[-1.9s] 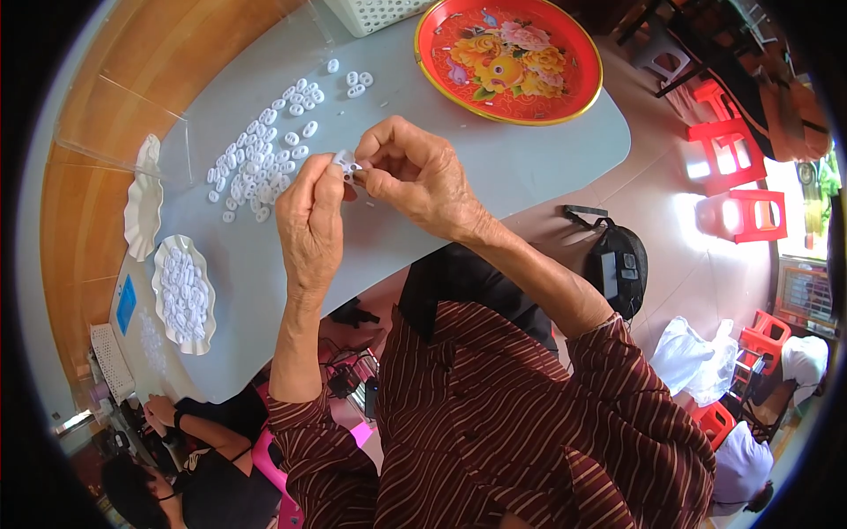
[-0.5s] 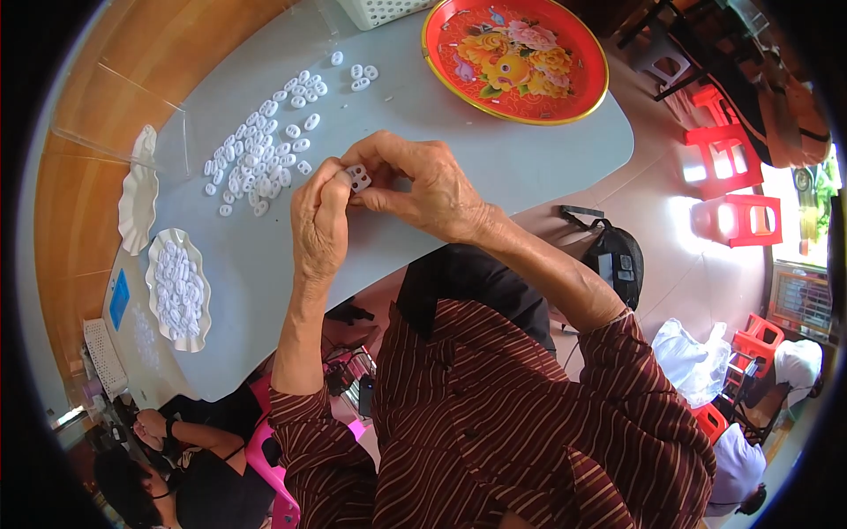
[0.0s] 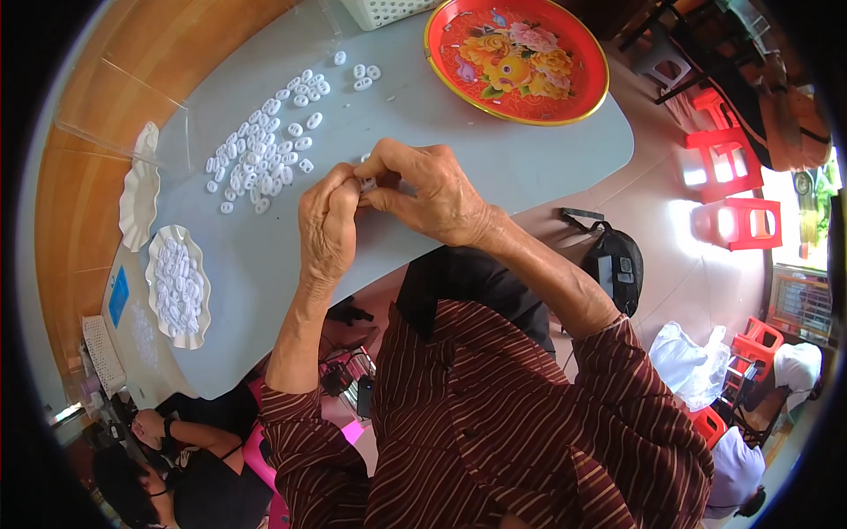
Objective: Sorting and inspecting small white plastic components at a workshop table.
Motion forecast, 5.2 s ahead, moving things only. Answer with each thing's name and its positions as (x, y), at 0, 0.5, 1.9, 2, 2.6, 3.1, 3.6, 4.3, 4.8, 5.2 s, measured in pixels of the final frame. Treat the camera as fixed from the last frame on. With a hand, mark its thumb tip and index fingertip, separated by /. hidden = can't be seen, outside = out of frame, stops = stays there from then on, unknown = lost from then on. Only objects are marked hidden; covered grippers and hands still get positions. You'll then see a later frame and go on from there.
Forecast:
small white oval plastic piece: (365, 184) (369, 160) hidden hidden hidden hidden hidden hidden hidden hidden
small white oval plastic piece: hidden hidden hidden (313, 183) (339, 167) (352, 165) (326, 196) (346, 205) (340, 209) (342, 211)
left hand: (348, 178)/(356, 189) (358, 171)/(364, 178) (290, 203)/(314, 203) (295, 194)/(320, 200) (328, 172)/(350, 179) (352, 176)/(358, 178) (322, 201)/(333, 201) (328, 216)/(336, 215) (332, 212)/(340, 212) (336, 214)/(342, 213)
right hand: (369, 200)/(370, 176) (374, 168)/(371, 164) (320, 170)/(321, 164) (318, 177)/(317, 173) (354, 164)/(345, 159) (364, 168)/(363, 166) (392, 112)/(392, 123) (403, 116)/(399, 107) (447, 44)/(439, 42) (451, 47)/(447, 46)

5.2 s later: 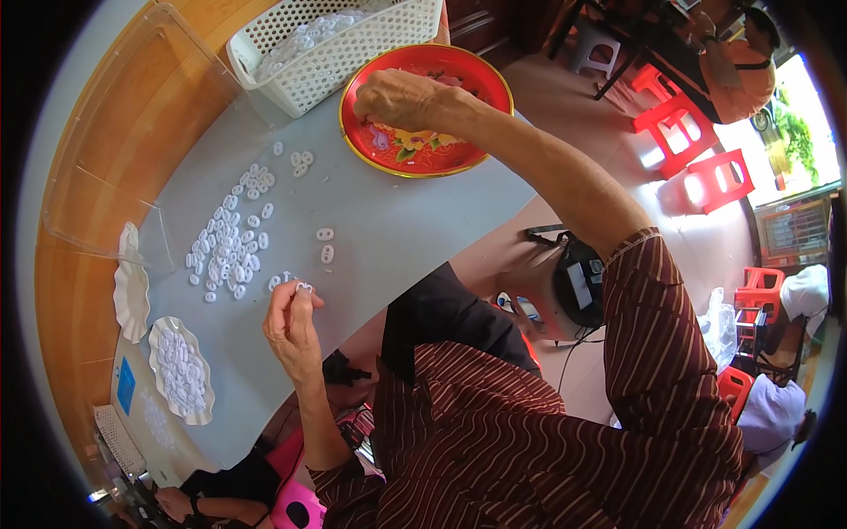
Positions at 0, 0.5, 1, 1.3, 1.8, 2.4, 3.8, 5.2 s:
small white oval plastic piece: (306, 287) (292, 283) (307, 271) (314, 264) (314, 257) (315, 257) (315, 254) (332, 227)
left hand: (300, 291)/(306, 288) (288, 287)/(297, 283) (303, 278)/(312, 273) (309, 270)/(319, 267) (311, 261)/(320, 257) (315, 260)/(323, 262) (317, 262)/(326, 257) (325, 242)/(324, 212)
right hand: (370, 115)/(368, 116) (341, 150)/(336, 144) (313, 249)/(311, 253) (316, 239)/(319, 246) (313, 240)/(308, 232) (313, 243)/(311, 245) (314, 241)/(324, 249) (345, 212)/(342, 218)

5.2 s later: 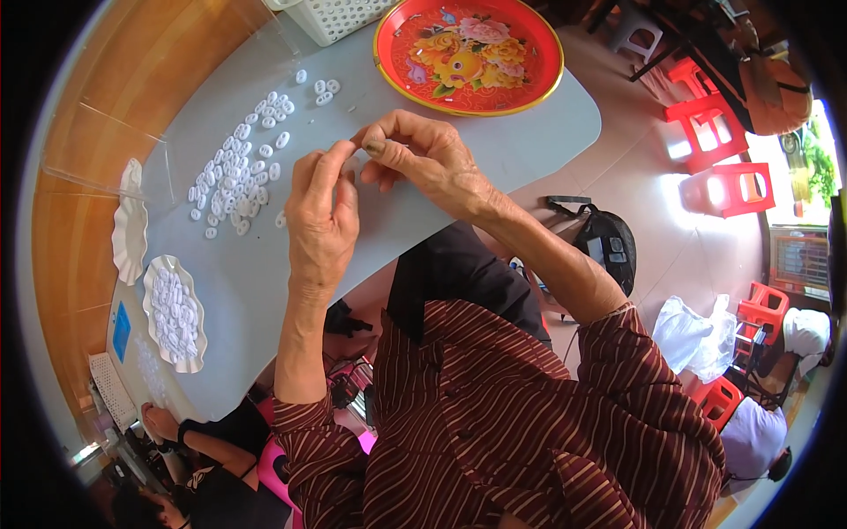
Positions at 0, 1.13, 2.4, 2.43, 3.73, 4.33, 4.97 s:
small white oval plastic piece: (355, 159) (353, 166) (364, 156) (362, 156) (366, 181) hidden hidden
left hand: (345, 175)/(348, 141) (339, 164)/(358, 167) (350, 156)/(354, 168) (349, 156)/(353, 167) (349, 169)/(356, 188) (283, 239)/(308, 244) (310, 215)/(308, 214)
right hand: (373, 142)/(368, 150) (376, 154)/(370, 154) (368, 174)/(362, 146) (367, 175)/(361, 147) (362, 197)/(369, 176) outside (291, 98)/(295, 80)

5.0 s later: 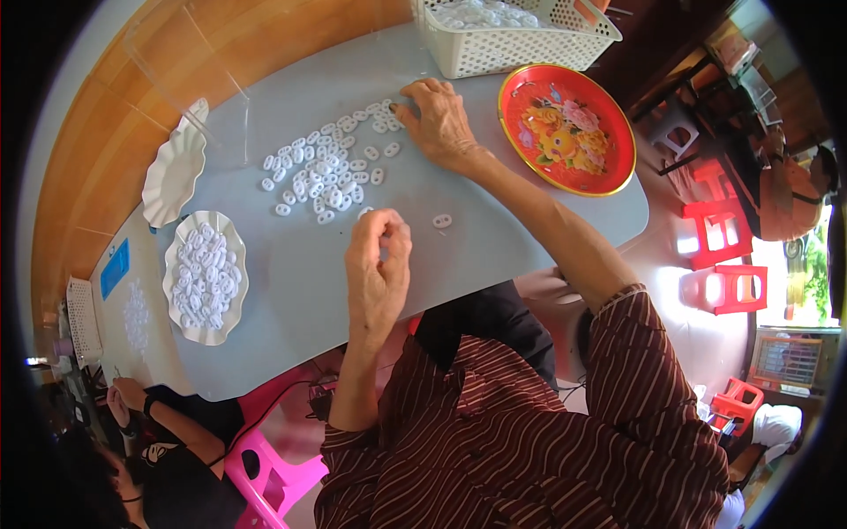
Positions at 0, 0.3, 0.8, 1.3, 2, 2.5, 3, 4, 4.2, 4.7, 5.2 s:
small white oval plastic piece: hidden hidden hidden hidden hidden hidden hidden hidden hidden (306, 152) (333, 168)
pile of white oval plastic pieces: (324, 169) (323, 174) (327, 184) (348, 179) (323, 184) (316, 187) (326, 187) (340, 187) stops
left hand: (402, 229)/(398, 227) (406, 238)/(403, 235) (344, 227)/(353, 217) (342, 254)/(351, 241) (372, 257)/(376, 255) (376, 260)/(382, 258) (383, 265)/(386, 259) (392, 265)/(394, 261) stops
right hand: (397, 113)/(403, 98) (345, 142)/(344, 133) (376, 180)/(369, 174) (431, 189)/(420, 184) (378, 174)/(362, 174) (372, 185)/(360, 189) (326, 168)/(315, 175) (317, 149)/(303, 154) (323, 153)/(312, 158) (310, 149)/(300, 151) (325, 168)/(323, 170)

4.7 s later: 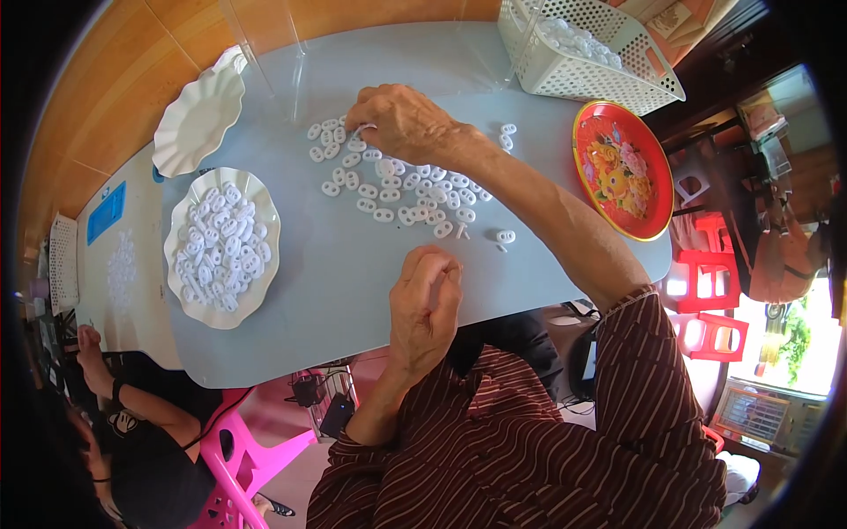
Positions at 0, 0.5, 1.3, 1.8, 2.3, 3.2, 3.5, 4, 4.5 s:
small white oval plastic piece: (367, 127) (402, 154) (479, 218) (490, 227) (509, 244) (504, 247) (510, 251) (519, 254) (524, 255)
left hand: (453, 274)/(454, 269) (453, 276)/(453, 271) (476, 233)/(469, 225) (486, 233)/(481, 223) (508, 246)/(504, 242) (499, 245)/(500, 249) (507, 249)/(505, 258) (516, 253)/(516, 253) (524, 253)/(521, 252)
right hand: (371, 125)/(359, 124) (389, 151)/(386, 152) (502, 218)/(478, 225) (512, 234)/(503, 235) (606, 161)/(604, 156) (589, 152)/(594, 146) (586, 150)/(585, 145) (607, 151)/(596, 143) (568, 181)/(554, 175)

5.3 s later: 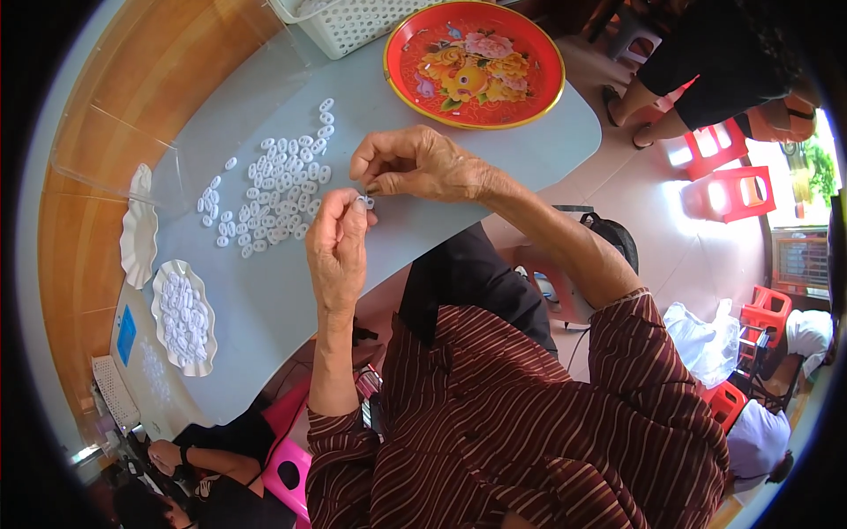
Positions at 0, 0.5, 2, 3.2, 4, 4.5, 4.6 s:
right hand: (373, 190)/(361, 177) (378, 195)/(365, 181) (359, 194)/(365, 196) stops

